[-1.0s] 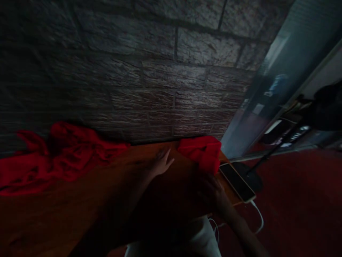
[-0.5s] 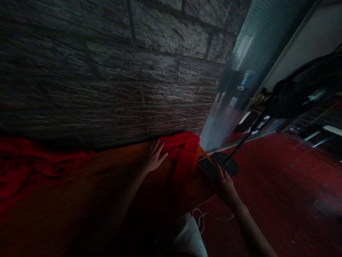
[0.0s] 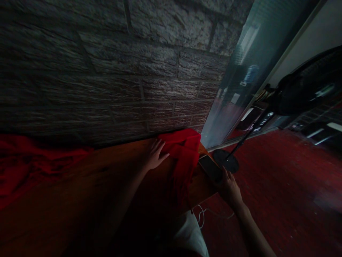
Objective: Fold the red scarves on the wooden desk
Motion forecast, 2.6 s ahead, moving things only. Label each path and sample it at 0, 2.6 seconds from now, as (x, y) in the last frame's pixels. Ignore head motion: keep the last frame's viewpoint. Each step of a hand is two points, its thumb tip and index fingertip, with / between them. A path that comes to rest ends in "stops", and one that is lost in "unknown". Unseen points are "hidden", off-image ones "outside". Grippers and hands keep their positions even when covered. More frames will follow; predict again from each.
red fringed scarf: (184, 155) (175, 152)
left hand: (168, 155)/(165, 142) (149, 150)/(149, 142)
right hand: (212, 177)/(221, 166) (186, 141)/(188, 134)

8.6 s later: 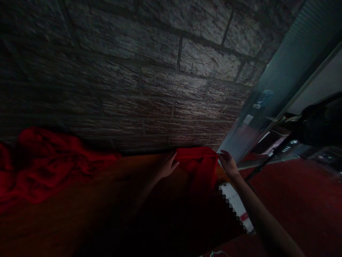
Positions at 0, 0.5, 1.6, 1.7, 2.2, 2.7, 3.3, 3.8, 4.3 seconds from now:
left hand: (177, 163)/(176, 154) (142, 189)/(143, 175) (145, 184)/(144, 172) (144, 184)/(144, 172) (143, 185)/(144, 174) (152, 189)/(154, 180) (180, 191)/(183, 186) (195, 180)/(194, 179) unknown

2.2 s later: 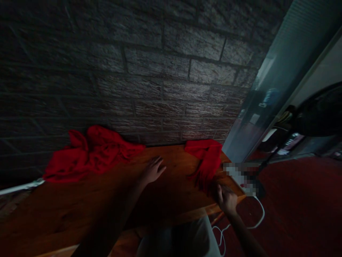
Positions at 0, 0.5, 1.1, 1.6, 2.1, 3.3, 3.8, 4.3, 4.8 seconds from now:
left hand: (165, 166)/(164, 159) (173, 167)/(173, 162) (194, 170)/(195, 167) (205, 162)/(204, 163) unknown
right hand: (219, 185)/(217, 193) (212, 177)/(214, 174) (212, 178)/(211, 182) (211, 167)/(212, 178) (217, 178)/(214, 177) (212, 184)/(211, 189) (202, 158)/(204, 151) (213, 148)/(210, 144) (216, 145)/(209, 141)

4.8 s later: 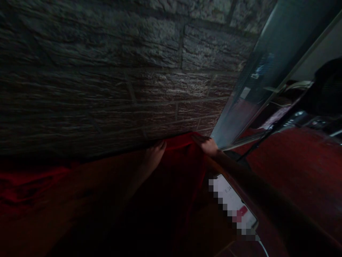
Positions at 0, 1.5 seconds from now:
left hand: (160, 149)/(168, 143) (168, 151)/(170, 145)

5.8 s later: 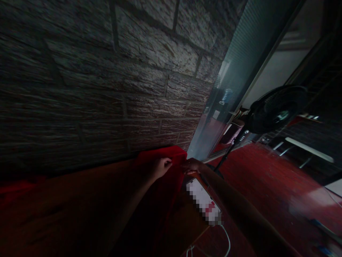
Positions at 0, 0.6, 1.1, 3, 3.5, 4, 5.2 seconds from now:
left hand: (172, 163)/(173, 162) (171, 164)/(173, 163) (171, 164)/(173, 164) (180, 178)/(175, 168) (178, 175)/(172, 164) (165, 174)/(166, 166) (177, 165)/(174, 162)

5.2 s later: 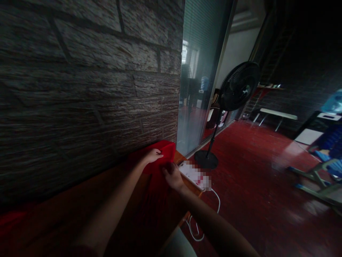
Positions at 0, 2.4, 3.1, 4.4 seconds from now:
left hand: (166, 156)/(163, 155) (161, 155)/(160, 153) (161, 179)/(161, 163) (145, 167)/(136, 161)

